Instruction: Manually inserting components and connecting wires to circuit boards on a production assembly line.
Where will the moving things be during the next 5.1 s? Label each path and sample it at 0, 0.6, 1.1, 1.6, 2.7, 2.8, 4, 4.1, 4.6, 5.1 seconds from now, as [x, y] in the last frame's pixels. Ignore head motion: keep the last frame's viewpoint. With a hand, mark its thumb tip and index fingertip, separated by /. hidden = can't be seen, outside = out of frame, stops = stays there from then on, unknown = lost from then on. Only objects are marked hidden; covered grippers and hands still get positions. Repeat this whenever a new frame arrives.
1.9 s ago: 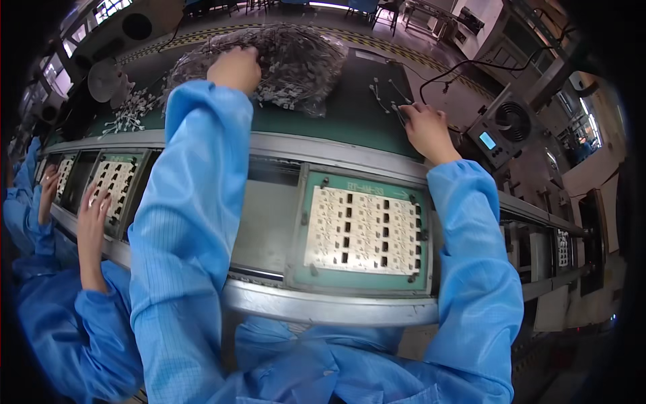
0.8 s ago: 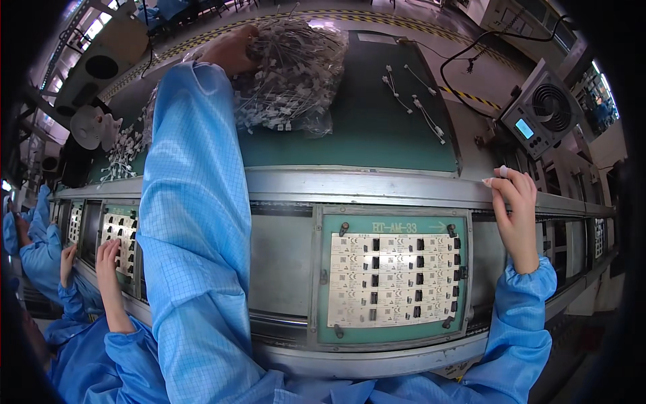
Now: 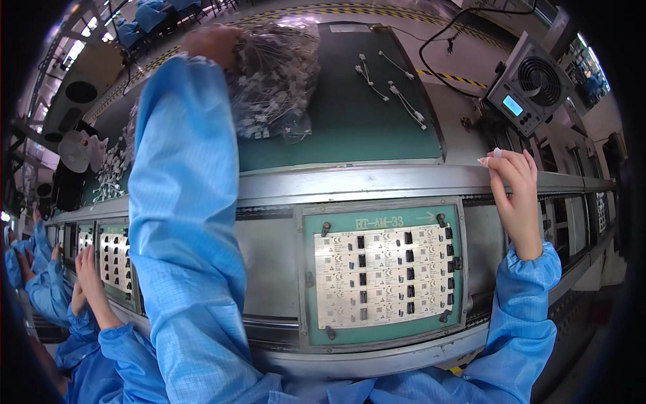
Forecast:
clear plastic bag of wires: [257, 86] [250, 84] [231, 92] [243, 85] [225, 92] [203, 96] [201, 108] stops
bunch of white connector wires: hidden hidden hidden hidden [210, 54] [185, 54] [284, 23] [309, 34] [365, 82] [351, 87]
left hand: [228, 56]/[235, 39] [205, 57]/[223, 34] [200, 99]/[193, 74] [209, 93]/[195, 67] [172, 81]/[175, 78] [158, 77]/[162, 73] [242, 23]/[240, 16] [287, 38]/[269, 25] [366, 96]/[308, 62] [181, 146]/[181, 128]
right hand: [496, 171]/[489, 164] [499, 167]/[491, 158] [496, 165]/[490, 158] [490, 159]/[483, 150] [492, 159]/[487, 154] [490, 159]/[484, 153] [492, 169]/[487, 160] [491, 167]/[485, 159] [479, 166]/[473, 157] [464, 173]/[455, 159]

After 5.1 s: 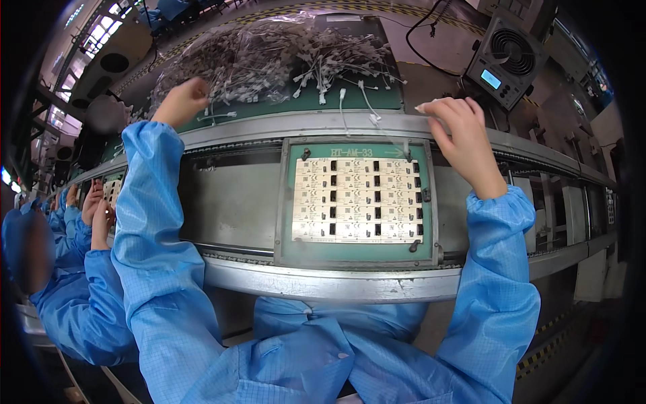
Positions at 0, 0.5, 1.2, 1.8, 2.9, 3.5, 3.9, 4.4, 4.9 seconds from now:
white connector wire: [369, 105] [369, 105] [382, 112] [336, 132] [329, 139] [332, 139] [324, 157] hidden hidden
white connector wire: hidden hidden [286, 96] [293, 137] [282, 127] [296, 131] [306, 163] hidden hidden
left hand: [204, 103]/[205, 90] [342, 133]/[353, 121] [288, 107]/[288, 103] [308, 169]/[307, 165] [302, 165]/[306, 160] [300, 161]/[306, 157] [296, 157]/[297, 156] [299, 159]/[298, 154] [300, 163]/[303, 158]
right hand: [432, 122]/[423, 111] [404, 167]/[413, 160] [410, 129]/[416, 129] [363, 145]/[365, 136] [365, 157]/[367, 148] [363, 155]/[366, 146] [356, 159]/[362, 154] [358, 152]/[366, 149] [359, 153]/[368, 149]

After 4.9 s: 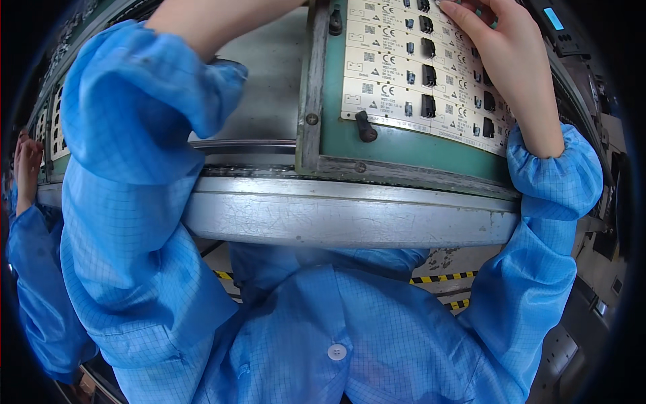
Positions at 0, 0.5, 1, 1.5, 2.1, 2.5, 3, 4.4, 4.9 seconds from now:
left hand: outside outside [333, 10]/[339, 9] outside unknown
right hand: [449, 6]/[461, 7] [445, 3]/[457, 6] [435, 10]/[440, 0] [444, 21]/[448, 18] [430, 20]/[435, 15] [438, 23]/[446, 18] [535, 68]/[524, 45] outside/[529, 2] unknown

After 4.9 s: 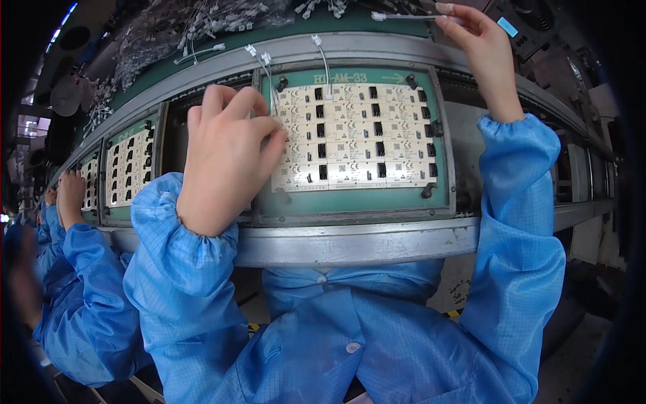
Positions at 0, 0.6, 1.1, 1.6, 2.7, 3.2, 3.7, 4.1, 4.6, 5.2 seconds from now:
white connector wire: [409, 16] [416, 22] [420, 40] [362, 63] [373, 58] stops
white connector wire: hidden hidden hidden hidden [375, 14] [404, 5] [395, 27] [400, 3] [356, 42] [338, 81]
left hand: [279, 136]/[271, 131] outside outside outside [283, 146]/[278, 137] [272, 138]/[271, 131] [267, 138]/[267, 129] [272, 168]/[272, 153] outside outside
right hand: [438, 20]/[438, 12] [445, 42]/[434, 24] [425, 57]/[424, 49] [383, 95]/[386, 89] [402, 20]/[398, 13] outside [454, 18]/[443, 6] [443, 14]/[431, 11] [385, 73]/[381, 64] [350, 114]/[357, 109]

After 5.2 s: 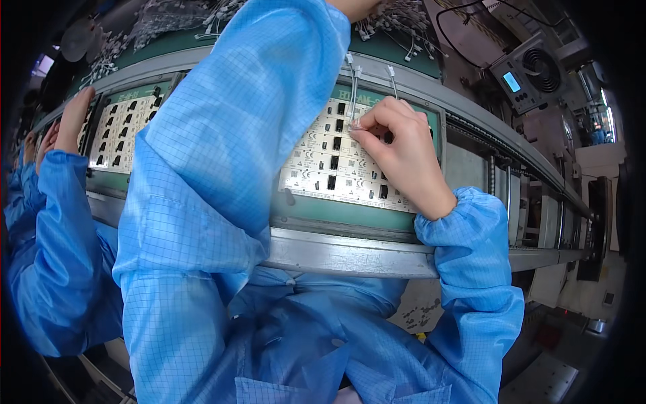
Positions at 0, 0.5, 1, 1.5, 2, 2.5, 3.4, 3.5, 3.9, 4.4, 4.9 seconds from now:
white connector wire: hidden hidden [333, 16] [286, 83] [312, 108] [286, 114] [291, 119] [293, 118] [297, 123] stops
white connector wire: hidden hidden hidden hidden hidden hidden [442, 81] [442, 88] [451, 82] [420, 81] [399, 96]
left hand: [376, 7]/[378, 5] outside outside [259, 121]/[266, 111] [302, 153]/[302, 145] [281, 159]/[283, 149] [282, 158]/[284, 151] [282, 158]/[285, 152] [278, 169]/[284, 158] [334, 13]/outside outside
right hand: [357, 131]/[364, 127] [363, 132]/[368, 132] [373, 128]/[365, 122] [380, 9]/outside [384, 2]/outside outside [487, 75]/[475, 60] [488, 81]/[477, 65] [492, 92]/[481, 75] [443, 111]/[441, 102] [413, 126]/[417, 122]

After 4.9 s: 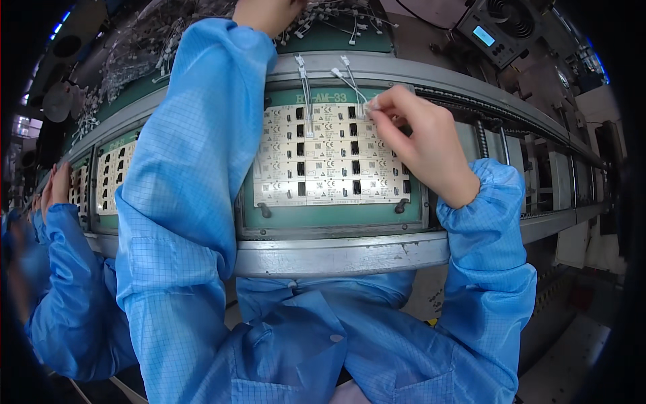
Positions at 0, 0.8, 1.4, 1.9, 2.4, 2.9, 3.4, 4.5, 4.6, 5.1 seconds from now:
white connector wire: [352, 88] [361, 101] stops
white connector wire: hidden hidden [237, 148] [246, 150] [251, 155] stops
white connector wire: hidden hidden hidden [276, 19] outside [401, 82] [360, 110] [367, 115] [367, 115] [360, 115]
white connector wire: hidden hidden hidden hidden hidden hidden hidden [290, 35] [289, 35] [271, 37]
left hand: [291, 1]/[293, 1] outside [245, 195]/[241, 191] [250, 196]/[252, 192] [254, 200]/[257, 197] [251, 168]/[257, 158] [253, 53]/[244, 46] [270, 39]/[270, 41] [270, 40]/[269, 41] [256, 54]/[259, 33]
right hand: [375, 115]/[379, 109] [376, 133]/[383, 129] [338, 53]/[338, 47] [298, 15]/[303, 15] outside [441, 111]/[431, 96] [394, 141]/[394, 136] [381, 149]/[386, 144] [381, 149]/[385, 144] [387, 129]/[374, 122]

